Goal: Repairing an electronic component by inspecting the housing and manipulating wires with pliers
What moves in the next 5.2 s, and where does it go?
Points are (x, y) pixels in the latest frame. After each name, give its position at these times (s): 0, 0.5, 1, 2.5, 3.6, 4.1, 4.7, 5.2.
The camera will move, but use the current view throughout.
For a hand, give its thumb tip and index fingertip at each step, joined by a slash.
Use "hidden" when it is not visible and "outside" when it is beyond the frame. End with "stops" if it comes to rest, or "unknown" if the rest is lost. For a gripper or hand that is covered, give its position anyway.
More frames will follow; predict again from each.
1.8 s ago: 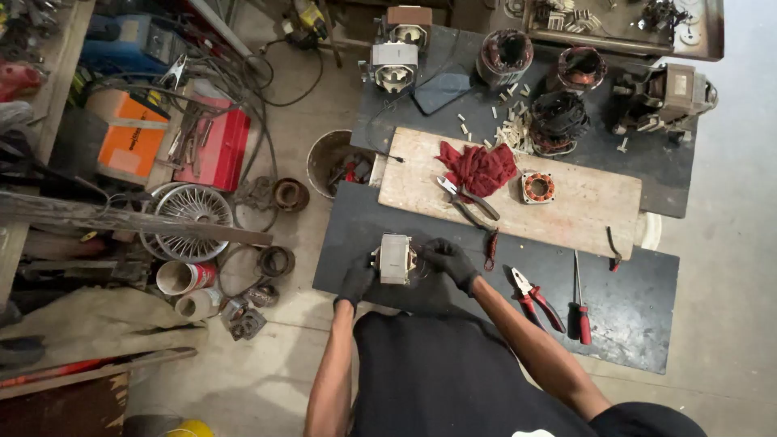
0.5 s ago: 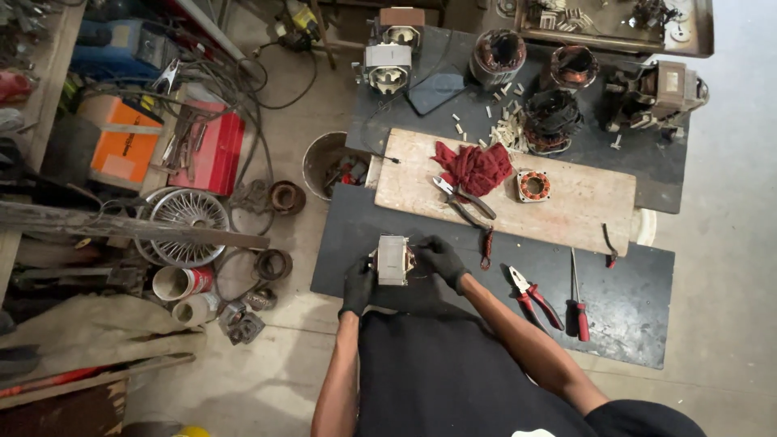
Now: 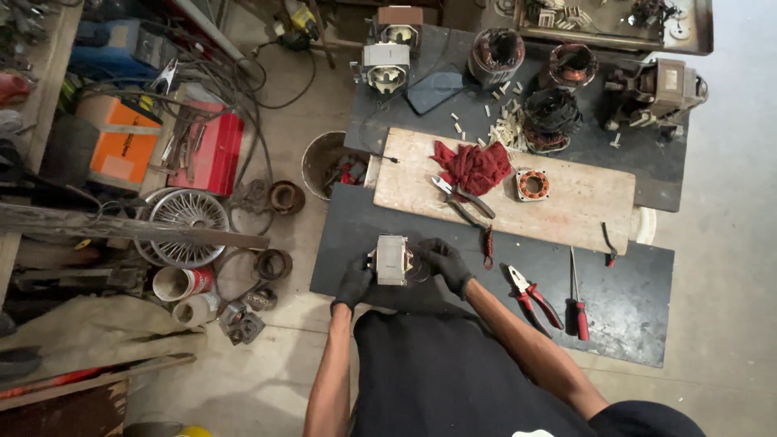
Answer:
right hand: (417, 251)/(420, 251) (406, 248)/(407, 244) (400, 261)/(403, 247) (407, 262)/(411, 252) (405, 253)/(408, 252) (414, 254)/(416, 255) (407, 264)/(410, 257) (409, 262)/(414, 254)

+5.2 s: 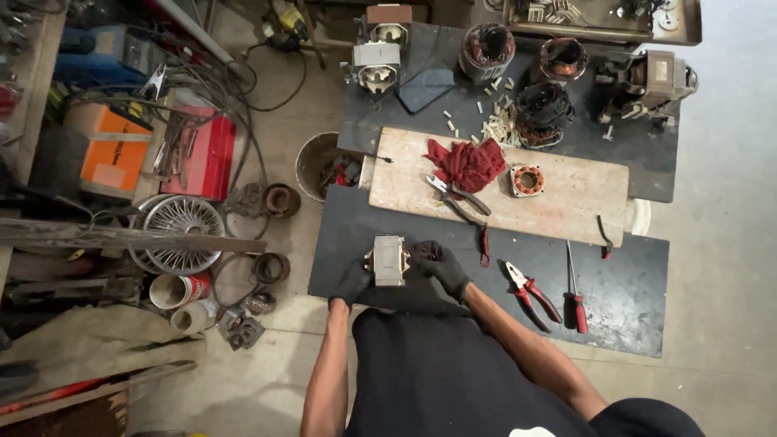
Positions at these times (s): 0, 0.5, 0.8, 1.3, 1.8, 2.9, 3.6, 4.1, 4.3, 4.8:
twisted copper wire bundle: (484, 245) (484, 245) (484, 245) (484, 245) (484, 245) (484, 245) (484, 245) (484, 245) (484, 245) (569, 256)
left hand: (375, 264)/(379, 258) (365, 256)/(364, 252) (373, 272)/(374, 265) (355, 246)/(362, 245) (369, 258)/(363, 251) (358, 252)/(353, 253) (420, 258)/(417, 262) (429, 263)/(436, 258) (434, 265)/(436, 264) (515, 335)/(514, 330)
right hand: (409, 260)/(413, 252) (401, 259)/(398, 251) (411, 255)/(411, 249) (398, 257)/(399, 250) (401, 257)/(399, 248) (477, 243)/(488, 229) (551, 292)/(553, 289) (549, 278)/(553, 275) (518, 262)/(533, 267) (549, 265)/(553, 270)

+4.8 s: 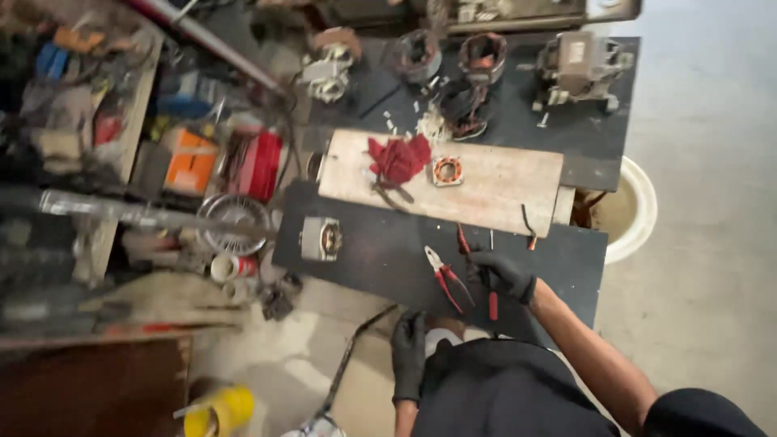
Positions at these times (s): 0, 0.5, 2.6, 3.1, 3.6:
twisted copper wire bundle: (464, 245) (547, 390) outside outside outside
left hand: (419, 319)/(424, 315) (459, 350)/(425, 335) unknown
right hand: (469, 257)/(473, 263) (539, 421)/(550, 417) outside outside outside

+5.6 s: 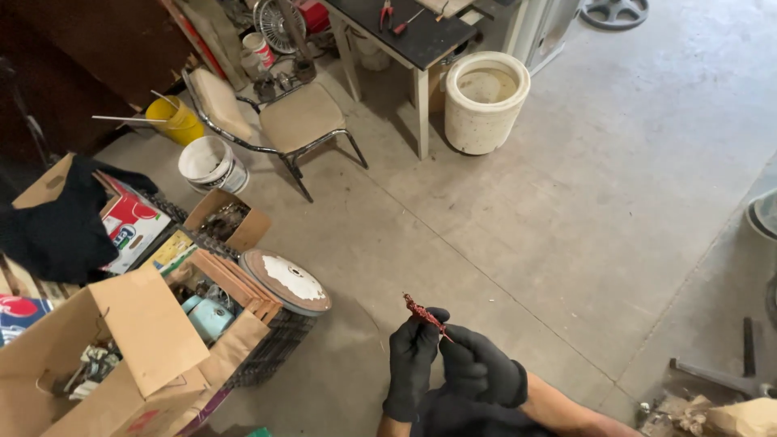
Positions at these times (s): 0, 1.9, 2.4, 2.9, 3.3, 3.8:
twisted copper wire bundle: (426, 317) (436, 313) (437, 302) (461, 288) (479, 277) (482, 282)
left hand: (434, 323)/(444, 317) (446, 317)/(451, 313) (452, 311)/(457, 310) (466, 295)/(471, 296) (478, 284)/(485, 284) (491, 283)/(493, 281)
right hand: (451, 332)/(460, 348) (461, 337)/(467, 327) (466, 332)/(465, 342) (486, 315)/(483, 304) (503, 302)/(492, 300) (510, 297)/(541, 316)

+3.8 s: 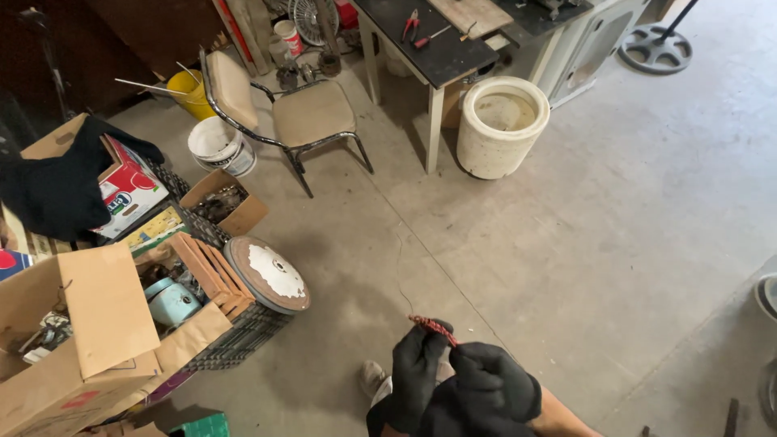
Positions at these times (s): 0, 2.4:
twisted copper wire bundle: (433, 328) (391, 282)
left hand: (442, 331)/(446, 329) (406, 293)/(410, 286)
right hand: (457, 351)/(484, 379) (413, 299)/(406, 307)

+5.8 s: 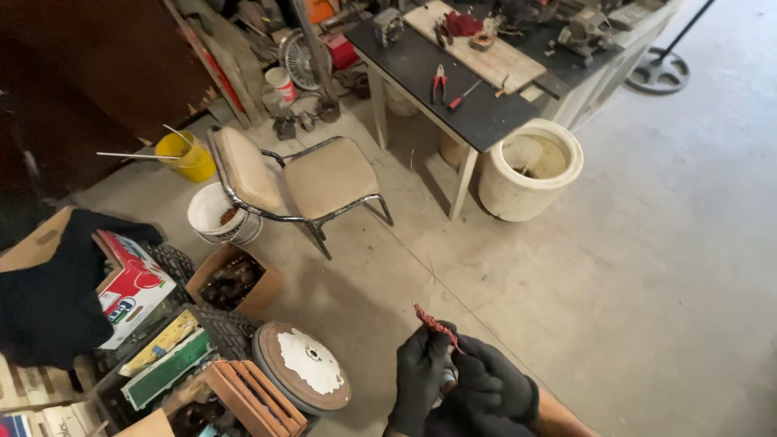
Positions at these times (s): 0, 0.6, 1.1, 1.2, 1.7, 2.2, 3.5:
twisted copper wire bundle: (436, 327) (439, 307) (441, 297) (444, 296) (450, 270) (454, 252) (458, 225)
left hand: (446, 332)/(452, 331) (448, 311)/(454, 308) (452, 302)/(457, 299) (453, 297)/(459, 296) (459, 271)/(465, 270) (463, 254)/(470, 253) (466, 224)/(471, 226)
right hand: (459, 339)/(480, 367) (462, 328)/(468, 341) (462, 319)/(470, 336) (469, 311)/(482, 337) (471, 281)/(486, 305) (482, 266)/(484, 275) (476, 243)/(481, 253)

